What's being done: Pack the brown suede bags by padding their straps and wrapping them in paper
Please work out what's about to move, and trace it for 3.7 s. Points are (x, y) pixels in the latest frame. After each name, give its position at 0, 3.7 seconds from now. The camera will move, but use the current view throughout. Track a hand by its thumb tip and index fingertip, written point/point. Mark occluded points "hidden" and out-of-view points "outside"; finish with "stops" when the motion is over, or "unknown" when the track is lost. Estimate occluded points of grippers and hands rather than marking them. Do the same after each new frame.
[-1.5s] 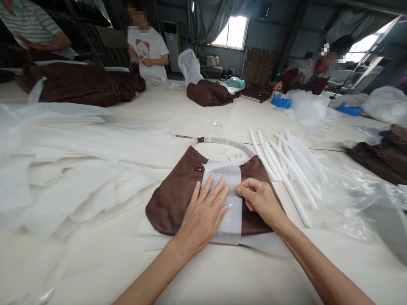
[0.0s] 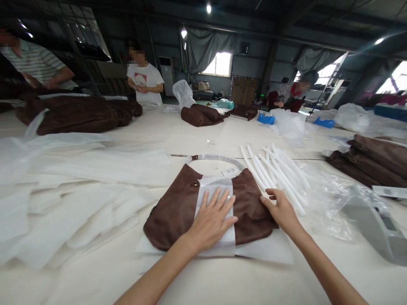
left hand: (233, 218)/(233, 198) (186, 216)/(185, 200)
right hand: (263, 198)/(265, 193) (244, 245)/(239, 224)

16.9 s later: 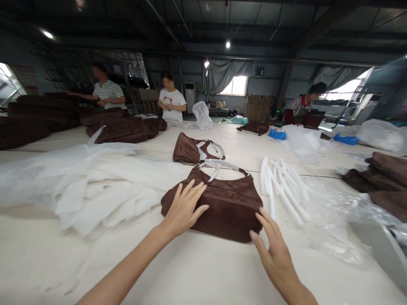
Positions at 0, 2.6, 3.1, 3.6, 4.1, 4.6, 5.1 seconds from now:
brown suede bag: (215, 206) hidden hidden (204, 249) (213, 238) (218, 231) (216, 220)

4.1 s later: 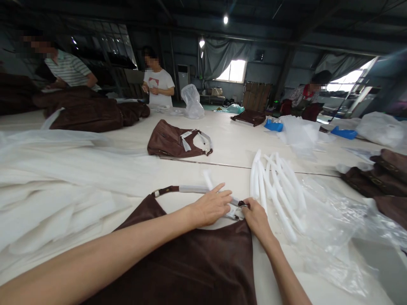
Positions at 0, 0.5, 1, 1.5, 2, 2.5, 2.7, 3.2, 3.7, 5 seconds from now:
brown suede bag: (181, 263) (184, 259) (177, 250) (190, 247) (182, 242) (177, 243) (176, 242) (173, 245) (166, 268) (168, 255)
small white paper sheet: hidden hidden hidden hidden hidden hidden hidden outside (256, 209) (256, 212)
left hand: (224, 210)/(224, 216) (235, 198)/(231, 208) (235, 175)/(231, 184) (256, 184)/(252, 182) (240, 202)/(238, 200) (234, 202)/(232, 208) (231, 204)/(230, 209) (233, 204)/(233, 205) (232, 204)/(235, 201) (234, 205)/(238, 200)
right hand: (245, 207)/(241, 207) (249, 197)/(247, 195) (240, 211)/(235, 211) (241, 204)/(241, 196) (333, 259)/(323, 245) (333, 250)/(323, 240) (330, 241)/(319, 238) outside (273, 201)/(276, 204) (285, 197)/(283, 199)

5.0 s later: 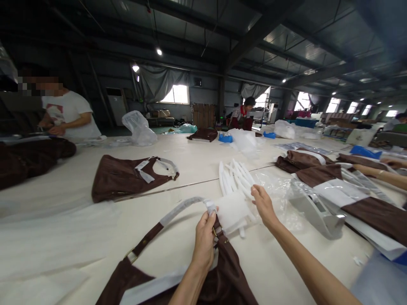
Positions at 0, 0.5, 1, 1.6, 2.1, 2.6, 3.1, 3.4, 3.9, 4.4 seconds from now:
brown suede bag: (169, 292) outside outside outside (180, 301) outside outside outside (179, 300) (172, 288)
small white paper sheet: (234, 210) (233, 208) (225, 219) (219, 225) (224, 226) (223, 222) (220, 217) (221, 214) (218, 218) (210, 222)
left hand: (217, 211)/(218, 208) (218, 211)/(220, 207) (218, 210)/(218, 209) (209, 206)/(213, 212) (225, 213)/(224, 215) (217, 207)/(217, 214) (220, 214)/(219, 216) (224, 209)/(224, 214) (223, 214)/(221, 214) (216, 212)/(217, 216)
right hand: (249, 190)/(248, 193) (241, 205)/(239, 204) (228, 219)/(224, 210) (225, 223)/(223, 214) (226, 215)/(224, 217) (225, 210)/(225, 215) (227, 209)/(227, 217) (226, 206)/(227, 215) (226, 212)/(222, 216) (216, 211)/(222, 225)

